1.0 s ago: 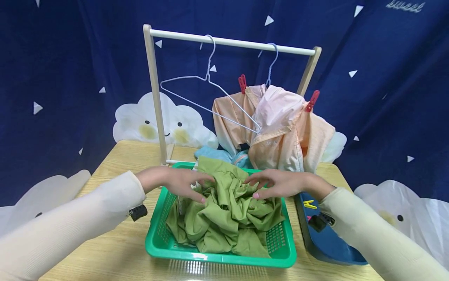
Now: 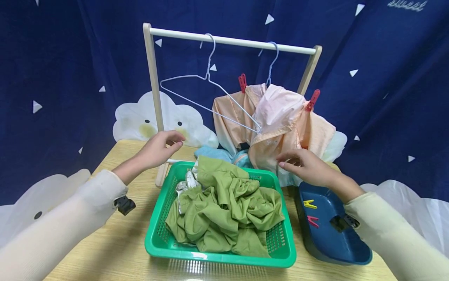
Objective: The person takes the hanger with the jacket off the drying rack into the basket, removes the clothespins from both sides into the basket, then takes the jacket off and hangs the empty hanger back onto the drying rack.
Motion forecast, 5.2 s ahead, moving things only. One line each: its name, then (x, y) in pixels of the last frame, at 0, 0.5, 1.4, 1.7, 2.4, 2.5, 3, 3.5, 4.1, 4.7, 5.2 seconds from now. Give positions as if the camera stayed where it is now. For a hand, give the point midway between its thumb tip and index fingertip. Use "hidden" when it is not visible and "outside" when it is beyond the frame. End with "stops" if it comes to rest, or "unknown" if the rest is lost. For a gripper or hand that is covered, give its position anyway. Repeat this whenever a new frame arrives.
peach, pink and blue hooded jacket: (274, 130) (274, 130) (274, 130) (274, 130) (273, 133) (274, 133) (274, 134) (276, 129) (283, 127) (280, 136) (277, 143)
blue clothes hanger: (269, 82) (269, 82) (269, 82) (269, 82) (271, 82) (273, 83) (274, 84) (281, 78) (294, 72) (290, 90) (284, 108)
red clothespin: (313, 100) (313, 100) (313, 100) (313, 100) (313, 100) (314, 107) (314, 111) (321, 107) (334, 109) (331, 125) (324, 139)
red clothespin: (243, 83) (243, 83) (243, 83) (243, 83) (243, 83) (248, 82) (248, 81) (254, 73) (265, 64) (262, 82) (257, 97)
left hand: (186, 142) (174, 128) (152, 97) (158, 99) (161, 105) stops
right hand: (280, 162) (289, 153) (321, 118) (323, 110) (306, 132) (307, 135) (300, 138) (308, 139) (317, 138) (316, 150) (311, 157)

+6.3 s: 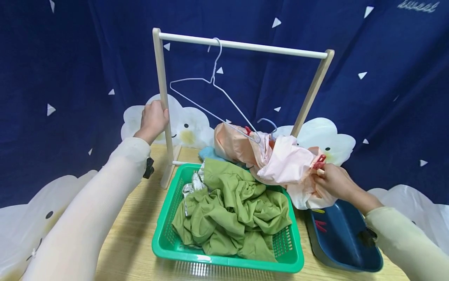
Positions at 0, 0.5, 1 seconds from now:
blue clothes hanger: (272, 137) (261, 142) hidden
red clothespin: (319, 162) (310, 167) hidden
red clothespin: (248, 131) (235, 142) hidden

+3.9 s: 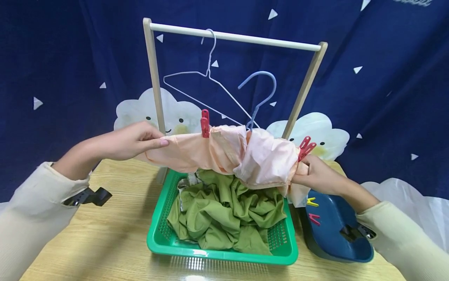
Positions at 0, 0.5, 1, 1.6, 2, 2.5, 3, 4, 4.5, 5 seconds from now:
peach, pink and blue hooded jacket: (240, 156) (237, 167) (235, 173) stops
blue clothes hanger: (250, 126) (241, 133) (233, 146) (232, 144) (231, 151) stops
red clothespin: (305, 149) (295, 156) (279, 165) (279, 161) (277, 169) (277, 169) (278, 169) (297, 163) (310, 167) (310, 176)
red clothespin: (205, 123) (200, 136) (202, 149) (199, 149) (197, 156) stops
left hand: (170, 150) (161, 167) (178, 167) (186, 168) (184, 173) stops
right hand: (288, 174) (295, 181) (283, 187) (283, 183) (280, 186) (279, 161) (279, 165) (304, 158) (315, 163) (319, 172)

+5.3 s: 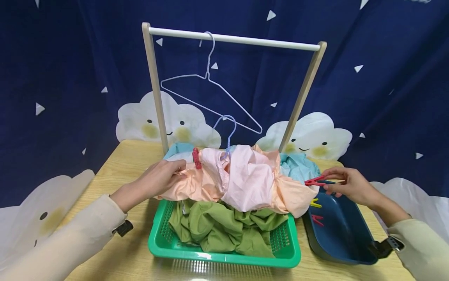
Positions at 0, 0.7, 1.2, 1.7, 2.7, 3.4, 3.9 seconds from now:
red clothespin: (316, 182) (329, 187) (327, 196) (325, 209) (322, 214) stops
right hand: (324, 180) (339, 187) (336, 197) (333, 208) (330, 209) (326, 190) (317, 183)

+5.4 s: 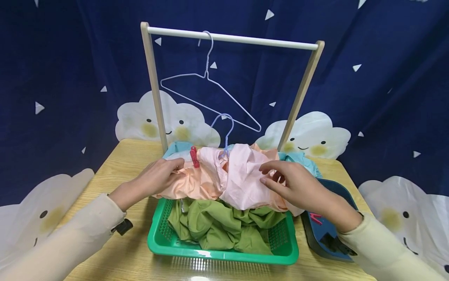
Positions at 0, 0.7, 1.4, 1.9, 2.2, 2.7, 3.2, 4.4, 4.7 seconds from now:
peach, pink and blue hooded jacket: (234, 176) (232, 176) (235, 184) (234, 184) (233, 185) (232, 186) (233, 185) (234, 180) (234, 177)
red clothespin: (194, 157) (194, 157) (194, 157) (194, 156) (194, 157) (193, 159) (189, 150) (231, 165) (245, 162)
right hand: (262, 177) (225, 175) (200, 161) (195, 157) (194, 155) (194, 159) (191, 149) (235, 162) (249, 160)

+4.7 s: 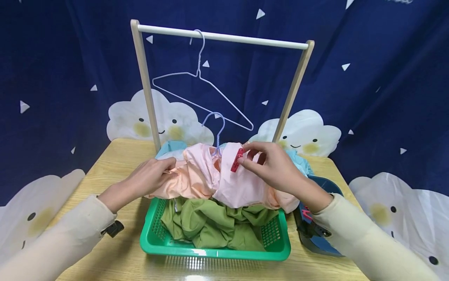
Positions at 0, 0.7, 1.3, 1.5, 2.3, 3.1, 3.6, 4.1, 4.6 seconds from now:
red clothespin: (237, 160) (273, 157) (301, 171) (310, 174) (320, 199) (308, 215) (313, 220) (314, 227) (314, 227)
right hand: (241, 158) (277, 154) (306, 168) (315, 172) (321, 197) (310, 215) (315, 220) (317, 219) (315, 192)

